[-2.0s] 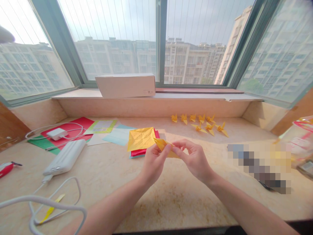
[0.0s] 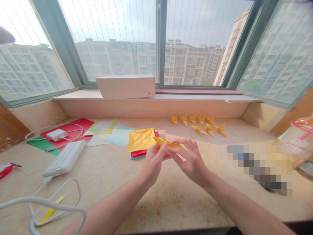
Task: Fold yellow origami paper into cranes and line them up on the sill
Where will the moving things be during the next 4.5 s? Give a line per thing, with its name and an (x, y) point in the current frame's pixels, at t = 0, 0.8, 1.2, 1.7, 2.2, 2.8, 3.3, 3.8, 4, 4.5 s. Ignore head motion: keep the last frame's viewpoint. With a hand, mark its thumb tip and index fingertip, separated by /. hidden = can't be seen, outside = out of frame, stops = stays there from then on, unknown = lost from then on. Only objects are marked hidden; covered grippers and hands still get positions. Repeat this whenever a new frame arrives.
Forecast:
left hand: (169, 144)/(172, 143) (172, 148)/(174, 142) (172, 147)/(176, 143) (173, 147)/(176, 146) (174, 148)/(175, 145) (175, 150)/(178, 146) (163, 141)/(166, 136) (161, 139)/(160, 138) (163, 140)/(162, 137) (164, 141)/(162, 139)
right hand: (174, 154)/(168, 150) (176, 150)/(174, 150) (176, 149)/(177, 149) (175, 151)/(170, 148) (175, 150)/(171, 148) (179, 147)/(176, 147) (178, 151)/(173, 147) (183, 147)/(178, 144) (184, 146)/(179, 143) (185, 146)/(181, 144)

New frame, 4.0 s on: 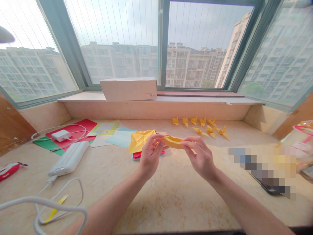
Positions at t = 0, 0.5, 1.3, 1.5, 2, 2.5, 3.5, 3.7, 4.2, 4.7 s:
left hand: (165, 141)/(164, 139) (166, 142)/(164, 141) (168, 145)/(167, 137) (168, 146)/(169, 143) (166, 145)/(167, 146) (168, 145)/(165, 137) (173, 147)/(169, 145) (175, 149)/(172, 148) (175, 150)/(173, 148) (172, 146)/(168, 139)
right hand: (186, 148)/(181, 144) (187, 147)/(182, 145) (188, 145)/(185, 143) (188, 145)/(185, 143) (188, 145)/(184, 143) (185, 144)/(183, 144) (177, 150)/(174, 150) (178, 150)/(175, 151) (178, 148)/(176, 148) (176, 147)/(172, 147)

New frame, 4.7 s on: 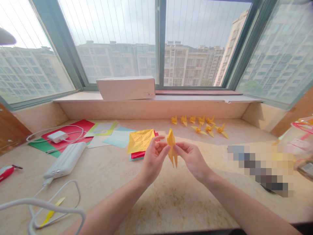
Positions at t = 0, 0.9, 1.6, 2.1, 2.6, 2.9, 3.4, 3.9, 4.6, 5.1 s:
left hand: (170, 146)/(166, 139) (173, 152)/(175, 146) (171, 148)/(168, 140) (172, 147)/(170, 143) (172, 148)/(167, 142) (173, 149)/(168, 142) (173, 150)/(173, 151) (172, 148)/(171, 147) (175, 151)/(174, 149) (174, 149)/(173, 153)
right hand: (174, 147)/(170, 146) (173, 148)/(177, 144) (173, 147)/(176, 143) (175, 146)/(174, 144) (174, 148)/(175, 144) (175, 148)/(175, 146) (178, 150)/(175, 150) (175, 152)/(174, 150) (176, 147)/(183, 141) (176, 146)/(175, 147)

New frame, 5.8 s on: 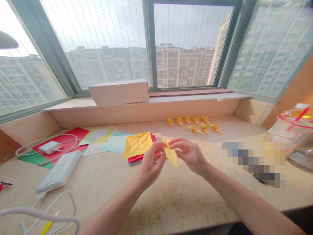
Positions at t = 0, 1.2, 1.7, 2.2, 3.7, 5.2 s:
partly folded yellow paper crane: (170, 151) (167, 144) (164, 147) (163, 149) (169, 148) (167, 150)
left hand: (168, 154)/(167, 149) (170, 150)/(169, 148) (164, 145)/(160, 145) (161, 143)/(161, 149) (165, 149)/(164, 148) (164, 149)/(163, 145)
right hand: (173, 153)/(171, 149) (170, 149)/(168, 142) (170, 151)/(167, 143) (170, 153)/(166, 152) (173, 146)/(173, 146) (171, 150)/(168, 149)

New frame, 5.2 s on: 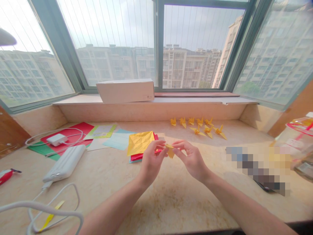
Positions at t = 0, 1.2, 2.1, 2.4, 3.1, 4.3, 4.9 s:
left hand: (168, 148)/(166, 145) (171, 152)/(171, 152) (170, 150)/(168, 153) (168, 148)/(169, 148) (167, 147)/(169, 149) (170, 151)/(170, 156) (169, 149)/(168, 153)

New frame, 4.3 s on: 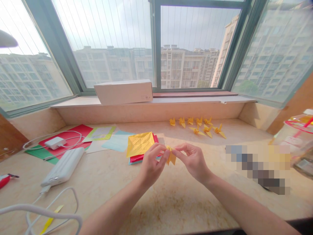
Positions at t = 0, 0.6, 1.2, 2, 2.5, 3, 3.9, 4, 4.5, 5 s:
partly folded yellow paper crane: (171, 155) (171, 153) (174, 154) (171, 154) (168, 150) (168, 149) (170, 150) (170, 150) (170, 150) (171, 147)
left hand: (169, 151)/(169, 157) (168, 150)/(167, 154) (169, 150)/(167, 149) (172, 152)/(171, 152) (169, 148)/(169, 153) (166, 146)/(165, 146) (168, 152)/(166, 146) (167, 150)/(166, 146) (166, 151)/(166, 150) (165, 151)/(168, 147)
right hand: (173, 152)/(174, 153) (173, 148)/(172, 146) (174, 148)/(172, 144) (173, 151)/(168, 149) (172, 152)/(170, 144) (174, 150)/(173, 144) (178, 148)/(176, 148) (179, 148)/(176, 149) (178, 152)/(177, 150) (175, 152)/(173, 141)

